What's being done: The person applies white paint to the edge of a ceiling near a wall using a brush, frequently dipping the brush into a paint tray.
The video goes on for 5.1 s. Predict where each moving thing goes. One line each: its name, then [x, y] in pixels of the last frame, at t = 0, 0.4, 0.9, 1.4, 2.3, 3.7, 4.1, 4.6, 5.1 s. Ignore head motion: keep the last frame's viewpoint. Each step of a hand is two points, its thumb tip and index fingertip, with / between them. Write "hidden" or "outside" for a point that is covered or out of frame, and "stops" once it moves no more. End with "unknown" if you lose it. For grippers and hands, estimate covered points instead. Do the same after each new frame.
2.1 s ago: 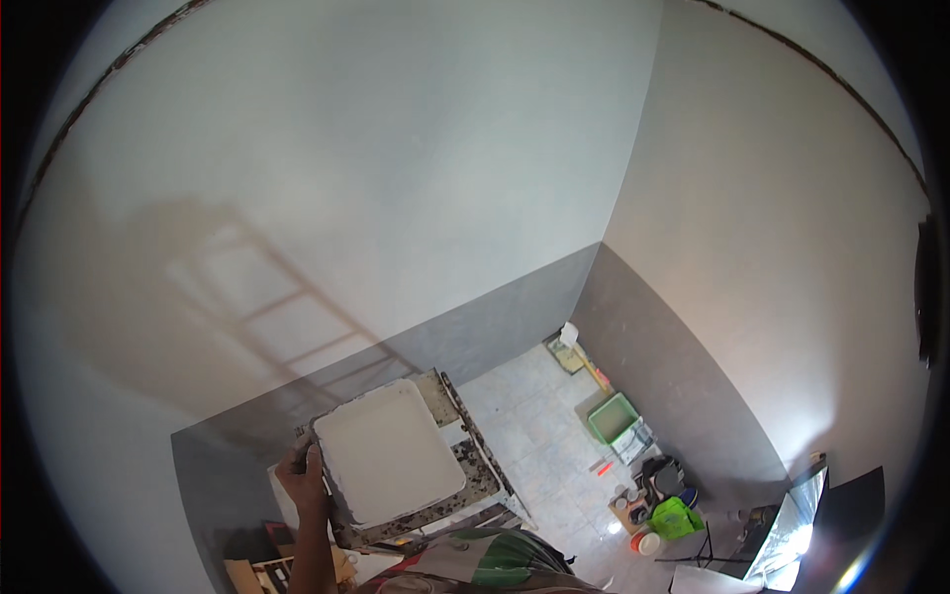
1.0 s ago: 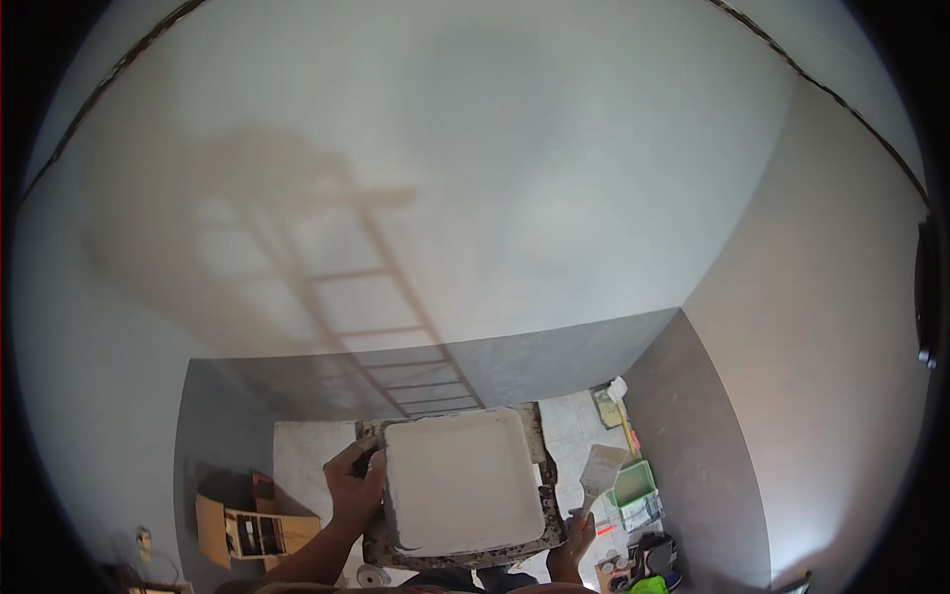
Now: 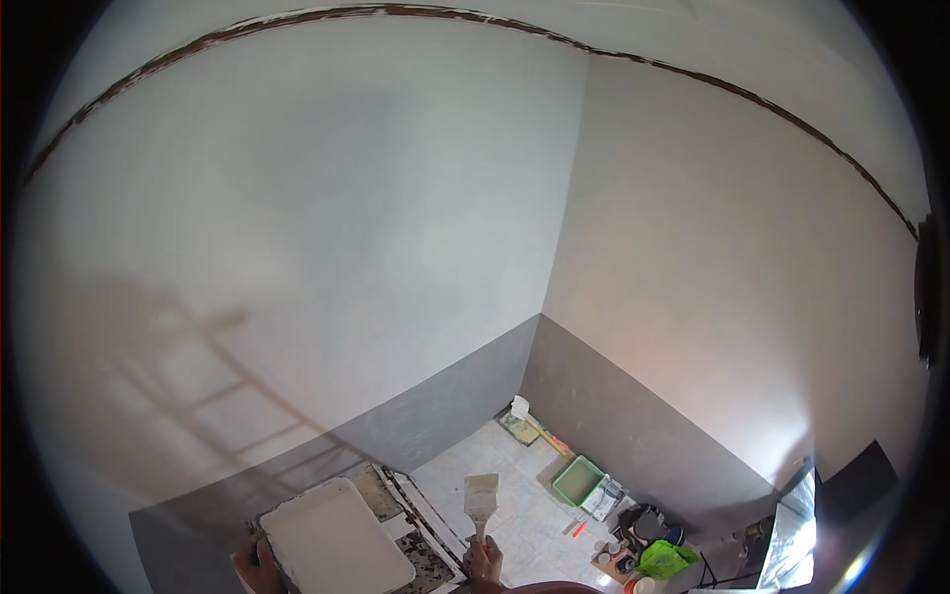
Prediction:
wide paintbrush with orange-tipped handle: [479, 509] [483, 499] [434, 496] [354, 531] [352, 512] [411, 494] [427, 498] [397, 519] outside
right hand: [471, 542]/[469, 540] [479, 528]/[474, 535] [465, 540]/[465, 532] [369, 520]/[373, 523] [349, 508]/[356, 504] [415, 473]/[421, 476] [431, 474]/[436, 476] [409, 518]/[407, 509] outside/[407, 593]

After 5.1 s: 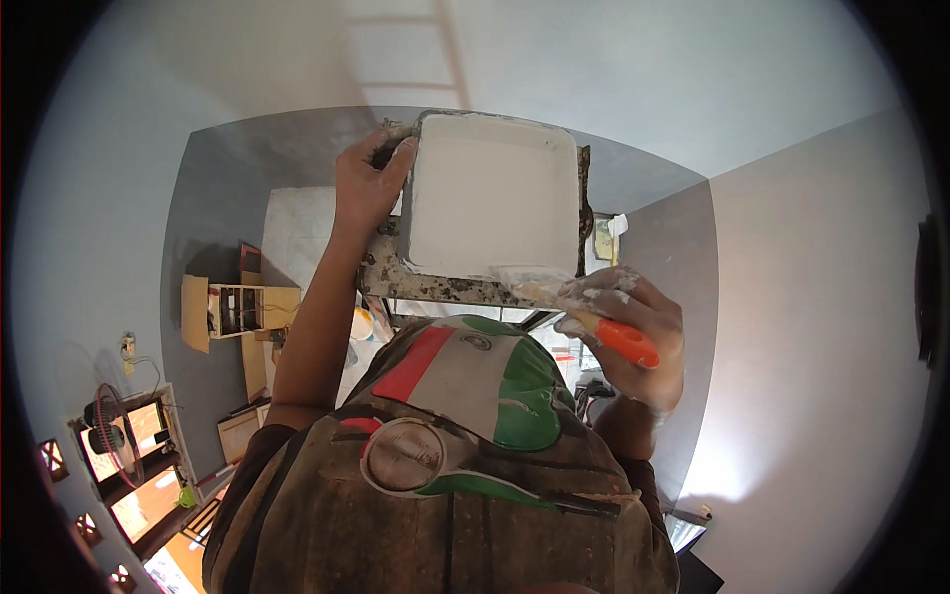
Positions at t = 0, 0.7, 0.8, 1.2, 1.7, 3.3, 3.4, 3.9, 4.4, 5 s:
wide paintbrush with orange-tipped handle: [568, 301] [629, 242] [622, 242] [779, 290] hidden hidden hidden hidden hidden hidden
left hand: [410, 143]/[412, 134] [406, 145]/[403, 133] [400, 146]/[398, 130] [378, 144]/[378, 130] [396, 140]/[395, 150] [393, 141]/[398, 145] [394, 142]/[400, 143] [396, 147]/[401, 148] [400, 144]/[404, 144] [400, 139]/[403, 134]
right hand: [567, 332]/[576, 298] [679, 265]/[658, 246] [622, 278]/[629, 263] [777, 325]/[777, 318] unknown

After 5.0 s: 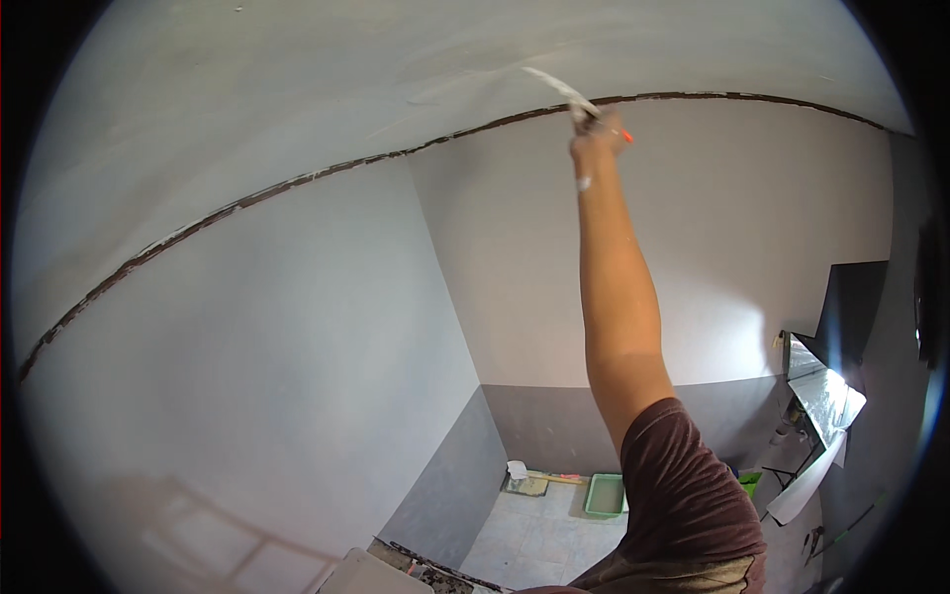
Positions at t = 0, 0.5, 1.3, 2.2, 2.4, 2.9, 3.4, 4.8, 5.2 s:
wide paintbrush with orange-tipped handle: [573, 98] [620, 81] [585, 79] [502, 90] [501, 123] [475, 97] [529, 109] [481, 138] [429, 119]
right hand: [603, 108]/[597, 111] [650, 102]/[635, 94] [591, 90]/[590, 82] [492, 112]/[498, 100] [501, 157]/[510, 134] [464, 111]/[467, 102] [522, 115]/[522, 107] [475, 152]/[477, 141] [434, 140]/[432, 130]

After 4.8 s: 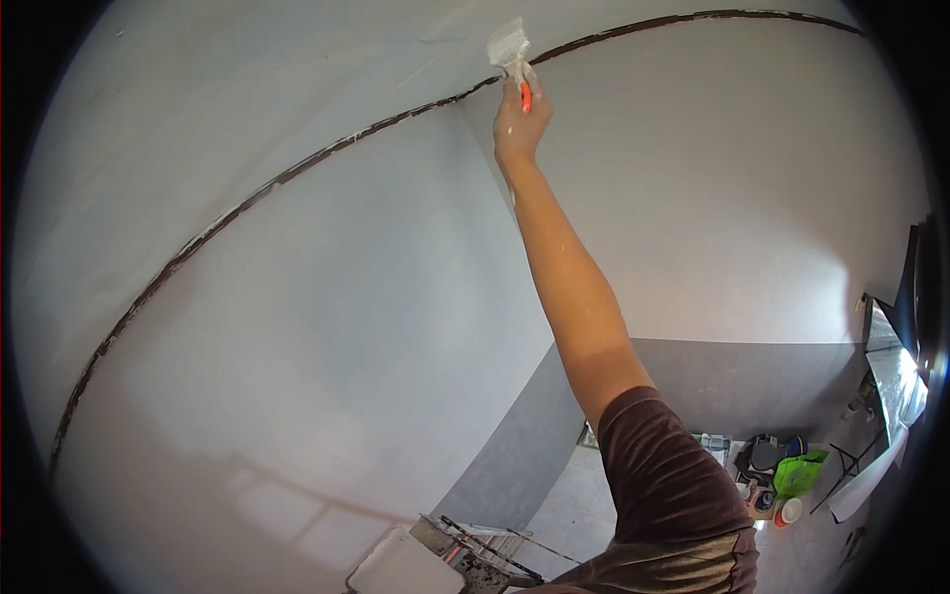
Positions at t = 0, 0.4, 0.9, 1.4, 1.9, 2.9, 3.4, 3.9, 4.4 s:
wide paintbrush with orange-tipped handle: [514, 61] [435, 47] outside [541, 39] [512, 9] outside outside [583, 10] [420, 89]
right hand: [508, 77]/[510, 65] [446, 69]/[444, 58] [605, 4]/outside [552, 63]/[560, 39] [489, 38]/[507, 18] [549, 22]/[556, 3] [543, 19]/[543, 3] [562, 18]/[561, 20] [433, 114]/[432, 97]

